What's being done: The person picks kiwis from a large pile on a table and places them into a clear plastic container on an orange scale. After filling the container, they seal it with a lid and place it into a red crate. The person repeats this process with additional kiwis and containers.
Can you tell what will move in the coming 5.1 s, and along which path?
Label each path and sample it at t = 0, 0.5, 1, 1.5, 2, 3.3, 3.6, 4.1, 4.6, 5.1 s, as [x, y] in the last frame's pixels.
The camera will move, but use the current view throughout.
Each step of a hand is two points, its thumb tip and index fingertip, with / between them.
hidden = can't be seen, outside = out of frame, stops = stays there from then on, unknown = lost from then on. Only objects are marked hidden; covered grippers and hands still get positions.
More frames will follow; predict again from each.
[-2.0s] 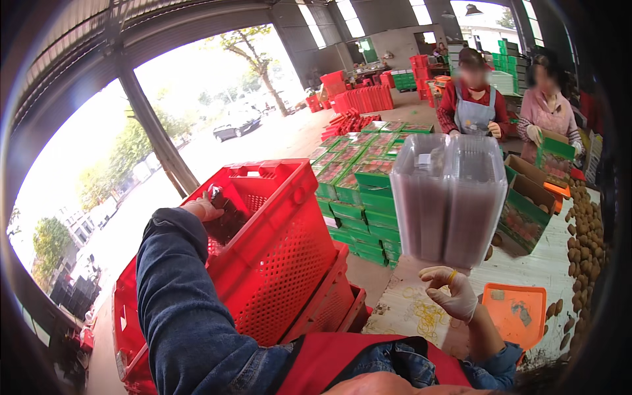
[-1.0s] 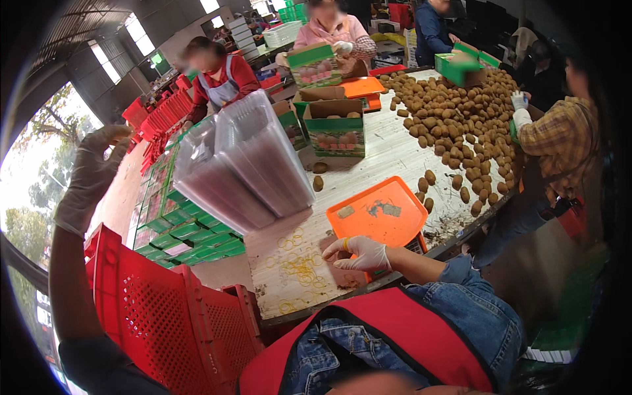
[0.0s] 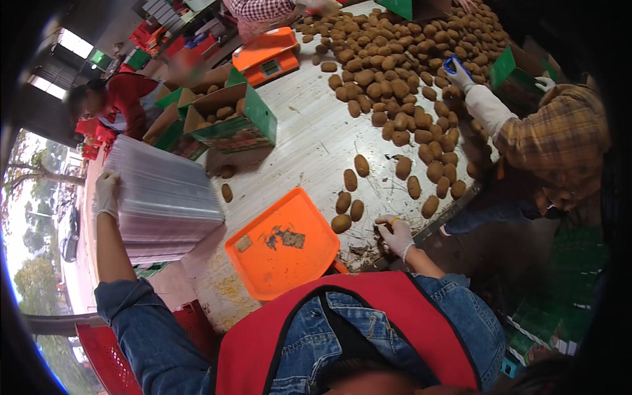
clear plastic clamshell container: hidden [116, 169] [46, 192] [277, 240] [275, 241] [274, 246] [275, 248] [274, 244] [280, 237] [280, 243]
pair of kiwis: hidden hidden hidden [348, 207] [335, 200] [255, 266] [255, 266] [255, 266] [255, 266] hidden
handful of kiwis: hidden hidden hidden hidden hidden [345, 173] [352, 186] [283, 242] [275, 255] [269, 258]
left hand: [118, 171]/[118, 177] [112, 170]/[114, 168] [54, 215]/[51, 201] [283, 287]/[287, 279] [278, 297]/[276, 283] [285, 300]/[280, 287] [277, 299]/[271, 287] [283, 295]/[280, 278] [279, 298]/[276, 282] [269, 272]/[244, 247]
right hand: [381, 228]/[379, 223] [390, 238]/[387, 233] [395, 235]/[391, 231] [359, 219]/[358, 204] [341, 205]/[331, 197] [343, 191]/[341, 171] [356, 204]/[351, 194] [286, 264]/[281, 252] [375, 220]/[378, 218] [387, 230]/[383, 213]

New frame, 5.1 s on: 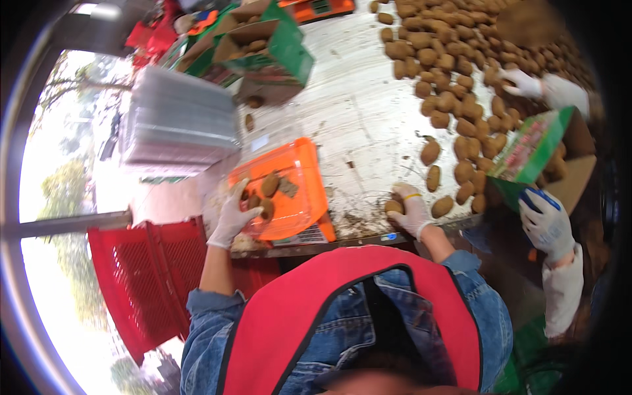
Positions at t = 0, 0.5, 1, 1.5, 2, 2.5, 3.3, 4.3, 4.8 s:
handful of kiwis: [265, 197] [270, 193] [287, 182] [292, 162] [369, 164] hidden hidden hidden hidden
brown kiwi: [394, 207] [403, 202] [402, 189] hidden hidden hidden hidden hidden hidden
kiwi scraps and leaf debris: [355, 223] [355, 223] [355, 223] [355, 223] [355, 223] [379, 222] [410, 319] hidden hidden
left hand: [260, 212]/[245, 181] [274, 214]/[256, 174] [286, 195]/[289, 175] [292, 159]/[302, 140] [375, 168]/[356, 143] [376, 218]/[374, 212] [299, 147]/[303, 119] [274, 220]/[278, 203] [275, 214]/[269, 207]
right hand: [391, 211]/[394, 191] [406, 205]/[405, 181] [398, 193]/[400, 175] [368, 164]/[376, 138] [404, 222]/[412, 182] [367, 233]/[372, 216] [401, 294]/[407, 289] [466, 342]/[476, 338] [480, 165]/[491, 147]

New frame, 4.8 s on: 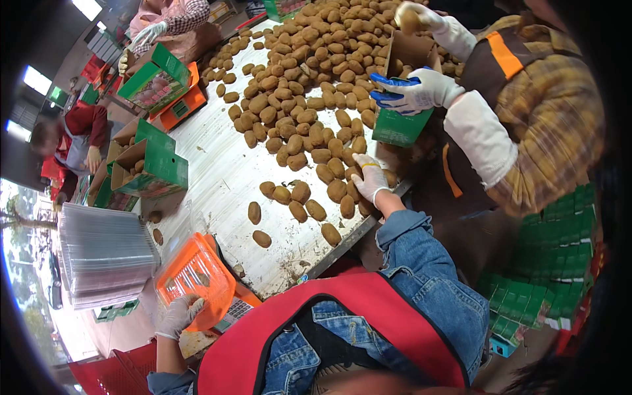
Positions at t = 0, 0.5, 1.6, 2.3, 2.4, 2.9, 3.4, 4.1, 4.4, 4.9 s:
handful of kiwis: hidden [339, 196] [155, 226] [186, 319] hidden hidden hidden [193, 296] stops
handful of kiwis: hidden [367, 163] [297, 174] [199, 299] [201, 289] [377, 263] hidden hidden hidden hidden
handful of kiwis: hidden hidden hidden hidden hidden hidden hidden [294, 205] [287, 216] [252, 218]
handful of kiwis: hidden hidden hidden hidden hidden hidden hidden [369, 204] [372, 204] [347, 206]
left hand: [202, 304]/[197, 300] [338, 203]/[346, 187] [156, 222]/[148, 204] [172, 303]/[173, 297] [181, 286]/[184, 273] [310, 189]/[316, 169] [297, 195]/[292, 187] [301, 212]/[296, 193] [281, 206]/[284, 201] [255, 202]/[258, 201]
right hand: [352, 175]/[353, 155] [362, 172]/[361, 159] [297, 188]/[295, 171] [211, 308]/[186, 288] [215, 298]/[195, 273] [369, 266]/[369, 257] [455, 291]/[454, 293] [377, 227]/[376, 218] [376, 209]/[374, 193] [347, 213]/[344, 197]

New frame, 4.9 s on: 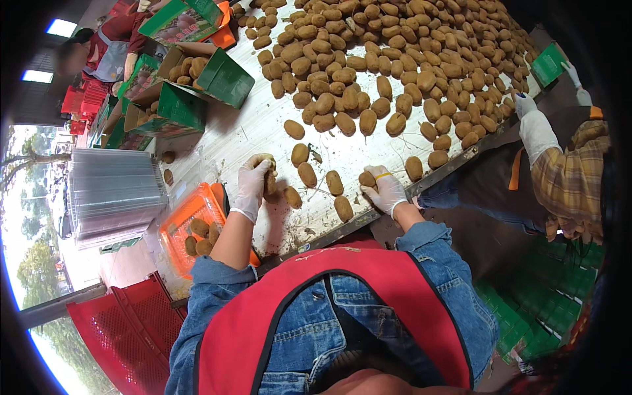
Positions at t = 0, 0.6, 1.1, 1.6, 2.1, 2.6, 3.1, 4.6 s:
handful of kiwis: [266, 174] [293, 153] [320, 131] [273, 139] [186, 243] [181, 238] hidden hidden
handful of kiwis: [368, 180] [365, 176] [340, 151] [327, 148] [208, 229] [203, 224] hidden hidden
handful of kiwis: hidden hidden hidden hidden hidden [297, 179] [276, 153] [145, 204]
handful of kiwis: hidden hidden hidden hidden hidden [323, 141] hidden [247, 186]
left hand: [271, 158]/[274, 157] [305, 155]/[293, 150] [328, 129]/[317, 110] [267, 155]/[271, 126] [186, 248]/[176, 240] [297, 174]/[287, 177] [294, 138]/[294, 144] [153, 210]/[142, 194]
right hand: [366, 188]/[367, 171] [356, 181]/[359, 169] [334, 166]/[334, 148] [317, 162]/[320, 153] [217, 246]/[200, 231] [322, 147]/[318, 129] [317, 103]/[310, 92] [249, 204]/[238, 187]

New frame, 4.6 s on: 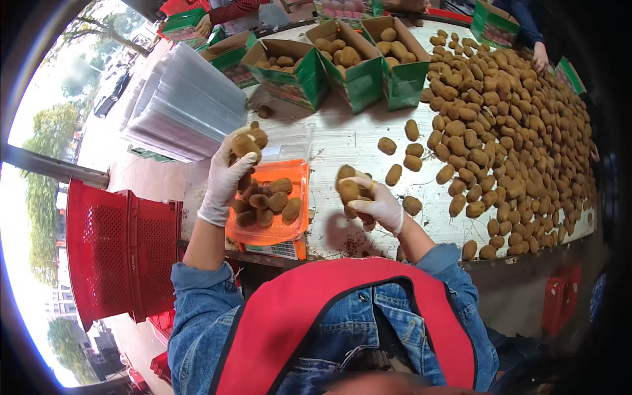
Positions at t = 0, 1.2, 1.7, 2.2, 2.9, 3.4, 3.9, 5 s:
handful of kiwis: hidden hidden [450, 190] [447, 204] [355, 173] [247, 192] hidden hidden
handful of kiwis: hidden [478, 221] [458, 203] [458, 223] [391, 220] [273, 194] hidden hidden
brown kiwi: hidden hidden hidden hidden hidden hidden [479, 253] [462, 209]
left hand: [254, 157]/[247, 134] [444, 219]/[447, 211] [443, 201]/[451, 179] [447, 219]/[452, 202] [364, 196]/[361, 169] [253, 195]/[237, 171] [413, 185]/[422, 163] [378, 147]/[373, 150]
right hand: [349, 208]/[341, 187] [471, 225]/[476, 213] [462, 204]/[459, 192] [452, 238]/[460, 213] [386, 232]/[385, 203] [279, 206]/[278, 170] [473, 250]/[485, 241] [457, 220]/[467, 204]

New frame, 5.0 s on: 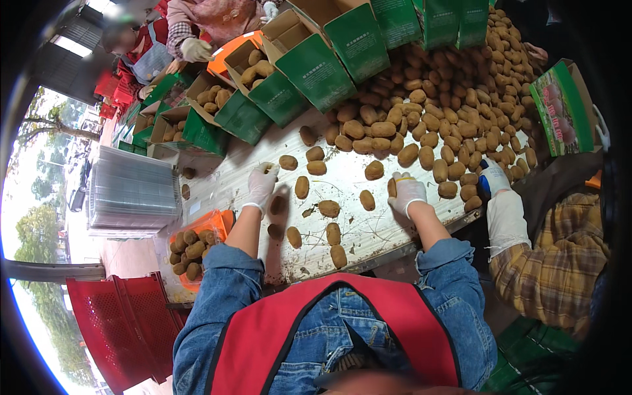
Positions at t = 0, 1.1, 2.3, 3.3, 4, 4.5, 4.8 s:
clear plastic clamshell container: [196, 247] [196, 247] [196, 247] [193, 255] [189, 256] [208, 243] [196, 252]
brown kiwi: [393, 187] [412, 194] [314, 272] hidden hidden hidden hidden
brown kiwi: [269, 170] [323, 164] hidden hidden hidden hidden hidden
left hand: [281, 166]/[279, 171] [334, 175]/[324, 163] [185, 292]/[179, 288] [214, 294]/[202, 290] [154, 285]/[149, 278] [182, 261]/[178, 253] [174, 271]/[190, 267]
right hand: [392, 200]/[397, 180] [401, 205]/[404, 185] [303, 263]/[305, 252] [230, 272]/[209, 256] [277, 246]/[275, 229] [223, 191]/[233, 184] [213, 227]/[200, 220]

